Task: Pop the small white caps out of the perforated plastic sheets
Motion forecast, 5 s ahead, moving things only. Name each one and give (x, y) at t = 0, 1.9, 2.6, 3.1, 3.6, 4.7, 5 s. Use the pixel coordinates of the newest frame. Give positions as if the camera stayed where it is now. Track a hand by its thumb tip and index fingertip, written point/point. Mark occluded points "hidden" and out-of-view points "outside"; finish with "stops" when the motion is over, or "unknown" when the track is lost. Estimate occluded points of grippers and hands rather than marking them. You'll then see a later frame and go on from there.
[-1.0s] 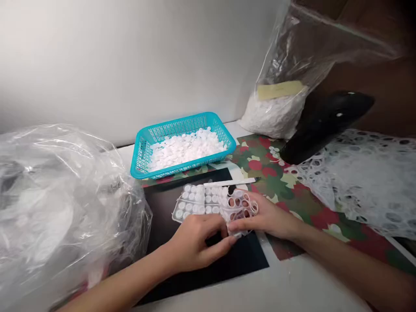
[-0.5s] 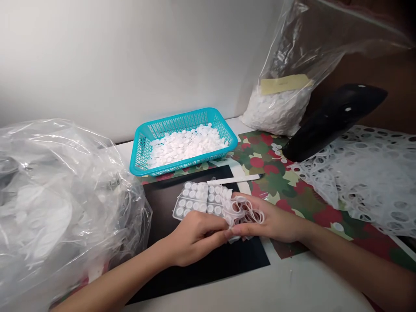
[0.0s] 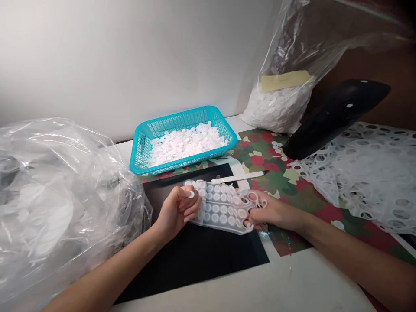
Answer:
left hand: (194, 199)/(181, 209) (194, 189)/(186, 195) (227, 221)/(219, 230) (224, 216)/(219, 232) (182, 188)/(172, 198) (186, 186)/(178, 191) (190, 182)/(179, 194)

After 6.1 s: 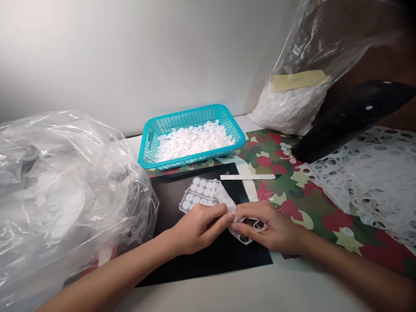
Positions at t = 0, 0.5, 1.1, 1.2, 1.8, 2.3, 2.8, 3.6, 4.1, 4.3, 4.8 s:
perforated white plastic cap sheet: (221, 198) (220, 199) (221, 201) (221, 201) (221, 201) (220, 202) (222, 198) (229, 209) (227, 206) (227, 205) (229, 209)
left hand: (229, 219)/(218, 232) (230, 227)/(225, 238) (232, 234)/(222, 240) (231, 235)/(222, 241) (227, 238)/(221, 243) (226, 237)/(219, 243) (234, 236)/(237, 213) (232, 220)/(228, 226) (230, 212)/(223, 219) (232, 215)/(227, 215) (227, 206)/(223, 212)
right hand: (234, 227)/(245, 238) (235, 231)/(239, 240) (240, 234)/(256, 245) (240, 235)/(256, 246) (239, 237)/(251, 252) (240, 237)/(253, 250) (247, 232)/(251, 243) (246, 219)/(256, 229) (235, 216)/(239, 215) (232, 220)/(238, 219) (237, 218)/(241, 218)

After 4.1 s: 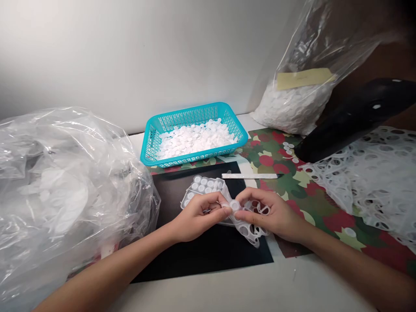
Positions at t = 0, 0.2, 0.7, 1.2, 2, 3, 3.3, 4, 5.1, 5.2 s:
perforated white plastic cap sheet: (229, 205) (228, 203) (231, 207) (228, 203) (229, 203) (228, 205) (228, 205) (233, 211) (240, 211) (240, 210)
left hand: (231, 210)/(225, 217) (233, 213)/(228, 214) (229, 205)/(225, 210) (233, 216)/(229, 222) (232, 219)/(229, 219) (233, 226)/(230, 236) (233, 229)/(226, 236) (216, 212)/(210, 219) (196, 178)/(191, 196) (199, 182)/(191, 195)
right hand: (236, 214)/(240, 214) (234, 218)/(239, 218) (239, 217)/(243, 216) (237, 223)/(240, 220) (238, 220)/(241, 225) (238, 223)/(240, 227) (236, 223)/(240, 228) (255, 209)/(258, 210) (258, 191)/(264, 194) (255, 187)/(264, 196)

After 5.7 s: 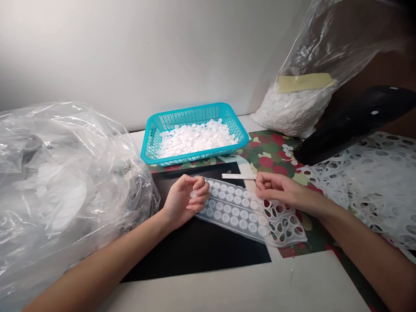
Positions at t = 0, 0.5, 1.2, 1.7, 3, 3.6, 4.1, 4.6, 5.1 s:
perforated white plastic cap sheet: (242, 211) (231, 208) (231, 207) (230, 207) (236, 212) (238, 213) (230, 206) (230, 206) (239, 208)
handful of small white caps: (194, 194) hidden hidden hidden (189, 189) hidden hidden hidden (194, 181)
left hand: (198, 181)/(192, 190) (238, 226)/(229, 230) (239, 228)/(232, 231) (234, 223)/(231, 232) (192, 186)/(185, 194) (204, 192)/(200, 189) (240, 232)/(234, 232) (235, 227)/(227, 234) (195, 181)/(187, 188)
right hand: (255, 192)/(268, 193) (242, 221)/(249, 215) (243, 223)/(246, 212) (242, 223)/(246, 211) (249, 199)/(262, 194) (254, 213)/(266, 203) (242, 230)/(247, 218) (243, 225)/(253, 215) (262, 196)/(270, 187)

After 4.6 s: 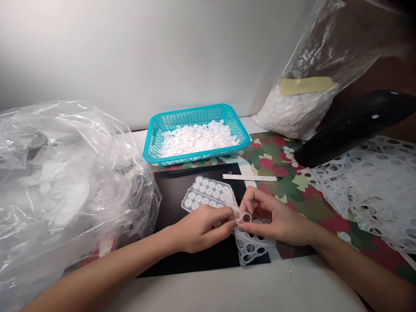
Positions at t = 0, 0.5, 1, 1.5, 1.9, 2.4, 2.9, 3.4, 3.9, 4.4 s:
perforated white plastic cap sheet: (231, 206) (240, 208) (231, 206) (227, 202) (226, 202) (223, 202) (233, 208) (232, 204) (225, 207) (231, 210)
handful of small white caps: hidden (196, 181) (205, 197) hidden hidden hidden hidden (199, 180) hidden hidden
left hand: (235, 227)/(227, 234) (196, 181)/(188, 188) (209, 199)/(208, 208) (226, 214)/(225, 223) (233, 220)/(218, 230) (237, 229)/(225, 239) (221, 207)/(206, 211) (196, 179)/(183, 187) (182, 139)/(178, 145) (228, 188)/(217, 197)
right hand: (243, 225)/(253, 215) (262, 197)/(270, 188) (248, 215)/(246, 193) (242, 215)/(244, 195) (242, 218)/(247, 201) (243, 226)/(249, 208) (256, 206)/(262, 198) (254, 197)/(253, 186) (252, 198)/(252, 188) (250, 200)/(252, 191)

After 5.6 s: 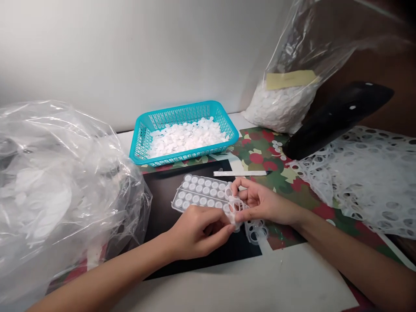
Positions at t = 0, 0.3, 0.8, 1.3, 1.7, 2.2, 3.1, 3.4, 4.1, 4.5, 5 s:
perforated white plastic cap sheet: (220, 200) (218, 199) (218, 199) (218, 199) (220, 200) (221, 200) (226, 204) (221, 199) (221, 199) (221, 199) (229, 200)
left hand: (229, 231)/(223, 238) (231, 229)/(227, 238) (224, 225)/(221, 237) (218, 223)/(211, 235) (214, 224)/(211, 239) (209, 219)/(205, 232) (215, 193)/(213, 191) (235, 221)/(224, 225) (230, 215)/(224, 223) (231, 220)/(225, 227) (202, 187)/(197, 192)
right hand: (237, 220)/(238, 197) (238, 220)/(238, 200) (233, 222)/(239, 202) (239, 217)/(247, 204) (238, 211)/(246, 202) (244, 208)/(249, 196) (240, 204)/(251, 192) (237, 210)/(248, 200) (234, 216)/(238, 199) (237, 217)/(244, 200) (243, 203)/(247, 195)

